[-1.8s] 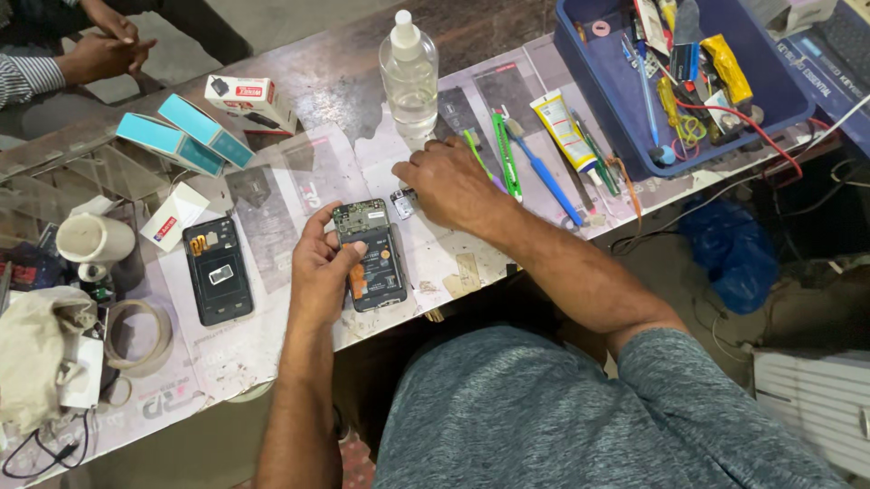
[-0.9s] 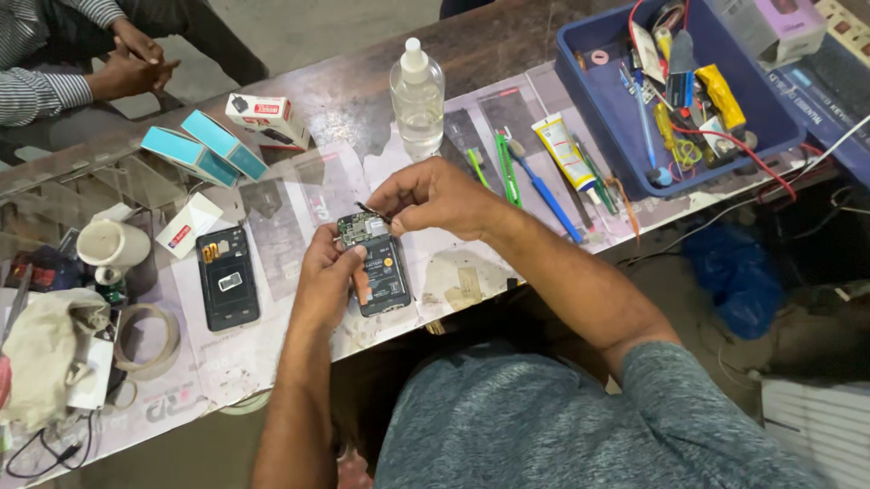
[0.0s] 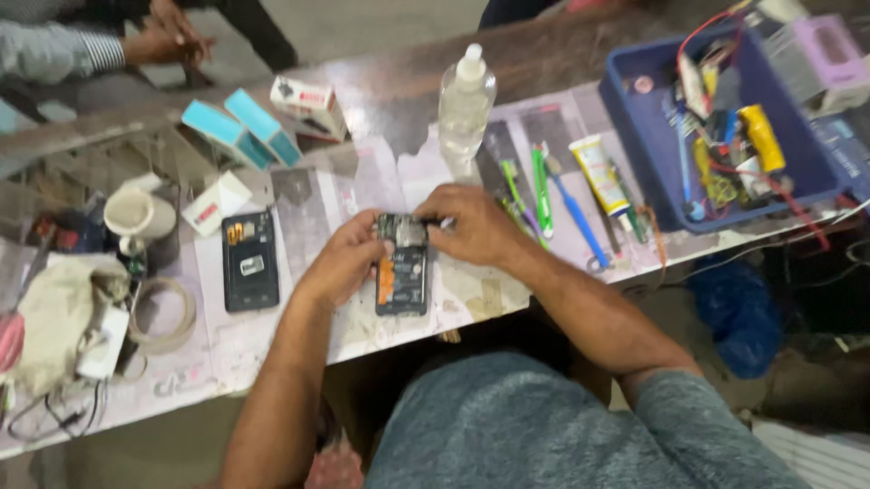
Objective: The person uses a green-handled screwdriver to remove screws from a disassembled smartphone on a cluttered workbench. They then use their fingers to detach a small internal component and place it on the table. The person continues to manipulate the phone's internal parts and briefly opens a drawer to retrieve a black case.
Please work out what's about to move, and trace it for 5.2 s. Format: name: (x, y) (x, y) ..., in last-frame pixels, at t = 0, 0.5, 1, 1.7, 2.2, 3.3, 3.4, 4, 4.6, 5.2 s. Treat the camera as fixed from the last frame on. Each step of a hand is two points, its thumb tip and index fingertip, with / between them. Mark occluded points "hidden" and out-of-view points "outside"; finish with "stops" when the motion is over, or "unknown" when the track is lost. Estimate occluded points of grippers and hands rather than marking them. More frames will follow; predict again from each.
opened smartphone with exposed battery: (401, 264) (404, 262) (400, 262) (396, 296) (398, 259) (403, 261) stops
left hand: (390, 246)/(399, 223) (388, 240)/(406, 227) (386, 239)/(391, 229) (371, 216)/(378, 207) (380, 228)/(377, 213) (384, 217)/(380, 223) (382, 223)/(379, 231) (382, 220)/(356, 227) (312, 351)/(290, 355) outside
right hand: (429, 229)/(418, 214) (435, 225)/(430, 213) (414, 241)/(406, 192) (383, 304)/(326, 203) outside/(815, 468) (405, 275)/(414, 260) (415, 266)/(426, 257) (412, 262)/(422, 256) (423, 273)/(429, 274) (394, 321)/(403, 316)

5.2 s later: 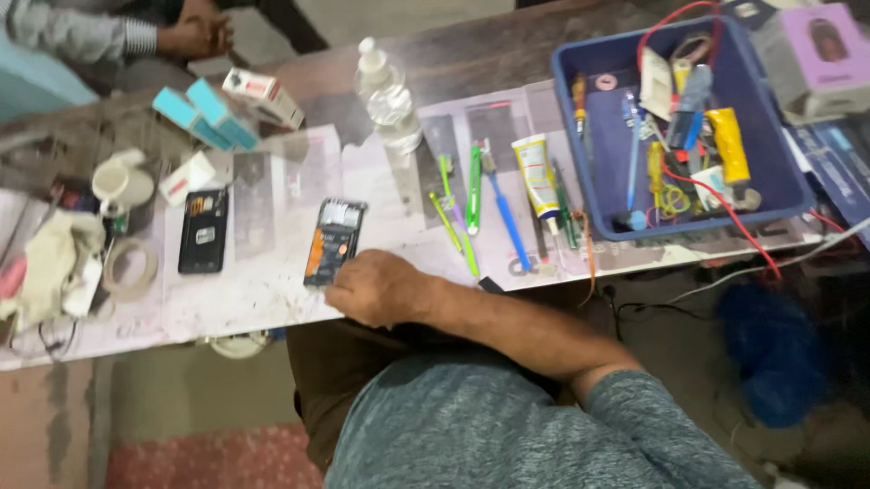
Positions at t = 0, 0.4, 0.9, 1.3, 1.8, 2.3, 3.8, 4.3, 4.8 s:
opened smartphone with exposed battery: (334, 243) (334, 243) (334, 243) (341, 252) (345, 246) (350, 249) (344, 220) (348, 231) (350, 232)
small metal motherboard cover: (343, 213) (343, 213) (343, 213) (345, 215) (354, 215) (363, 214) (350, 193) (352, 200) (374, 173)
left hand: (125, 421)/(99, 435) (78, 389)/(44, 400) (349, 283)/(323, 249) (361, 306)/(344, 260) (365, 303)/(340, 267) (367, 301)/(338, 251) (376, 211)/(382, 213) (382, 236)/(388, 215) (379, 245)/(388, 211)
right hand: (341, 302)/(349, 299) (348, 284)/(360, 281) (384, 223)/(386, 200) (369, 230)/(367, 202) (370, 229)/(371, 200) (374, 229)/(380, 203) (417, 208)/(414, 186) (421, 210)/(414, 193) (436, 192)/(441, 178)

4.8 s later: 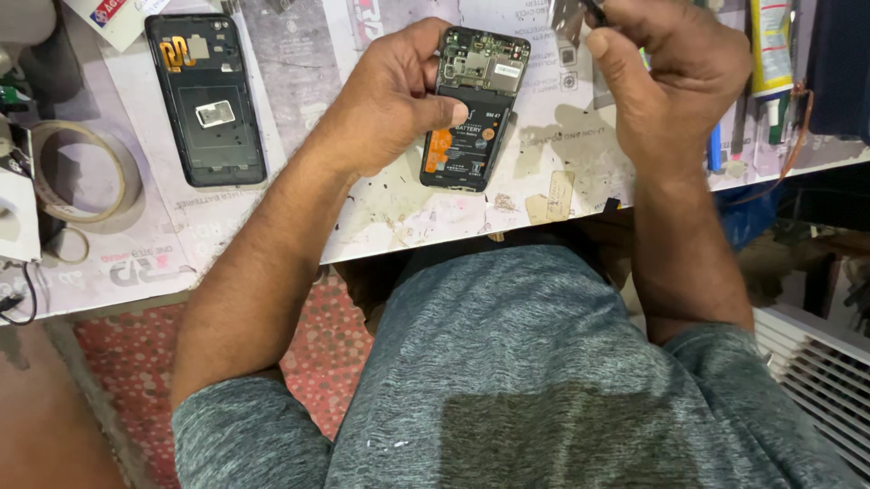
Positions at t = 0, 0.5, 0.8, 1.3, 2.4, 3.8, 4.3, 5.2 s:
opened smartphone with exposed battery: (472, 110) (471, 103) (474, 105) (479, 103) (478, 110) (477, 121) (485, 142) (481, 133)
small metal motherboard cover: (574, 14) (533, 41) (511, 53) (499, 61) (488, 58) (495, 86) (494, 124) (492, 121)
left hand: (461, 114)/(481, 59) (452, 111)/(485, 40) (459, 108)/(490, 38) (457, 108)/(490, 52) (477, 76)/(483, 71) (470, 78)/(468, 70) (483, 136)/(485, 112) (469, 128)/(472, 109)
right hand: (596, 40)/(608, 12) (566, 46)/(580, 3) (554, 54)/(564, 28) (536, 50)/(537, 28) (517, 64)/(522, 29) (523, 106)/(519, 57) (507, 136)/(512, 109) (512, 132)/(512, 112)

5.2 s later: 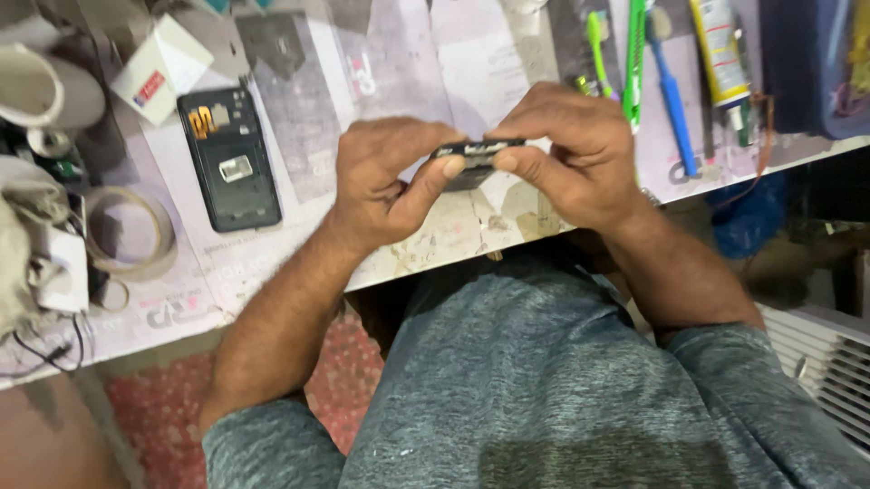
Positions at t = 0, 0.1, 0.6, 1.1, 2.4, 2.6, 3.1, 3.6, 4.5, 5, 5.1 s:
opened smartphone with exposed battery: (470, 163) (471, 163) (471, 162) (460, 165) (454, 155) (448, 149) (444, 140) (458, 172) stops
small metal motherboard cover: (478, 151) (475, 153) (478, 141) (462, 132) (463, 110) (453, 100) (453, 91) (463, 107) stops
left hand: (458, 160)/(459, 142) (450, 159)/(452, 142) (446, 147)/(440, 129) (442, 133)/(432, 129) (433, 99)/(424, 116) (422, 93)/(416, 112) (415, 73)/(407, 68) (203, 305)/(176, 306) (222, 268)/(229, 242) (223, 257)/(229, 239) (219, 253)/(236, 237)
right hand: (498, 159)/(495, 142) (491, 158)/(491, 138) (477, 137)/(474, 126) (464, 128)/(467, 125) (461, 88)/(451, 97) (467, 82)/(450, 87) (446, 57)/(441, 78) (442, 59)/(439, 53) (425, 64)/(423, 61) unknown

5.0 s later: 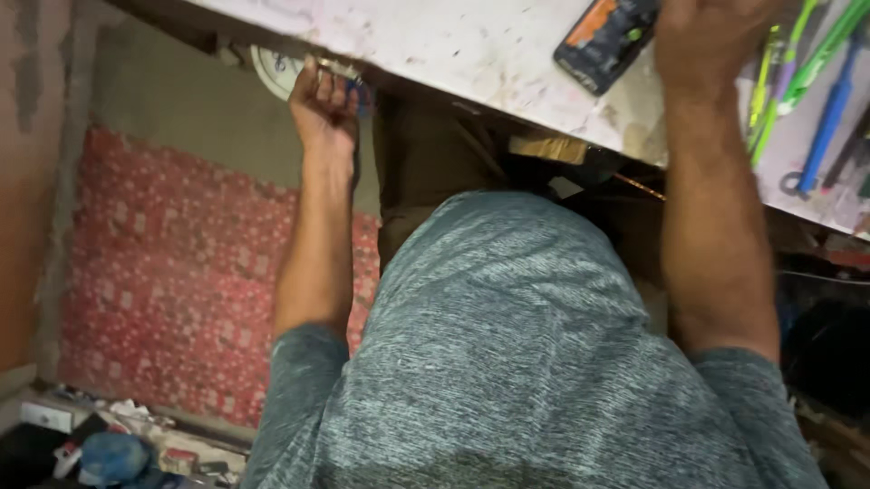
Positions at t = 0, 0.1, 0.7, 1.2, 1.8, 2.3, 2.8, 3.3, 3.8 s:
wooden drawer: (347, 71) (339, 73) (332, 134) (317, 137) (300, 117) stops
black smartphone in dark case: hidden hidden (393, 88) (385, 81) (388, 94) (407, 69) (680, 31) outside outside
left hand: (303, 40)/(315, 33) (304, 30)/(325, 32) (314, 134)/(329, 146) (298, 165)/(296, 169) (264, 173)/(235, 166) outside outside outside outside

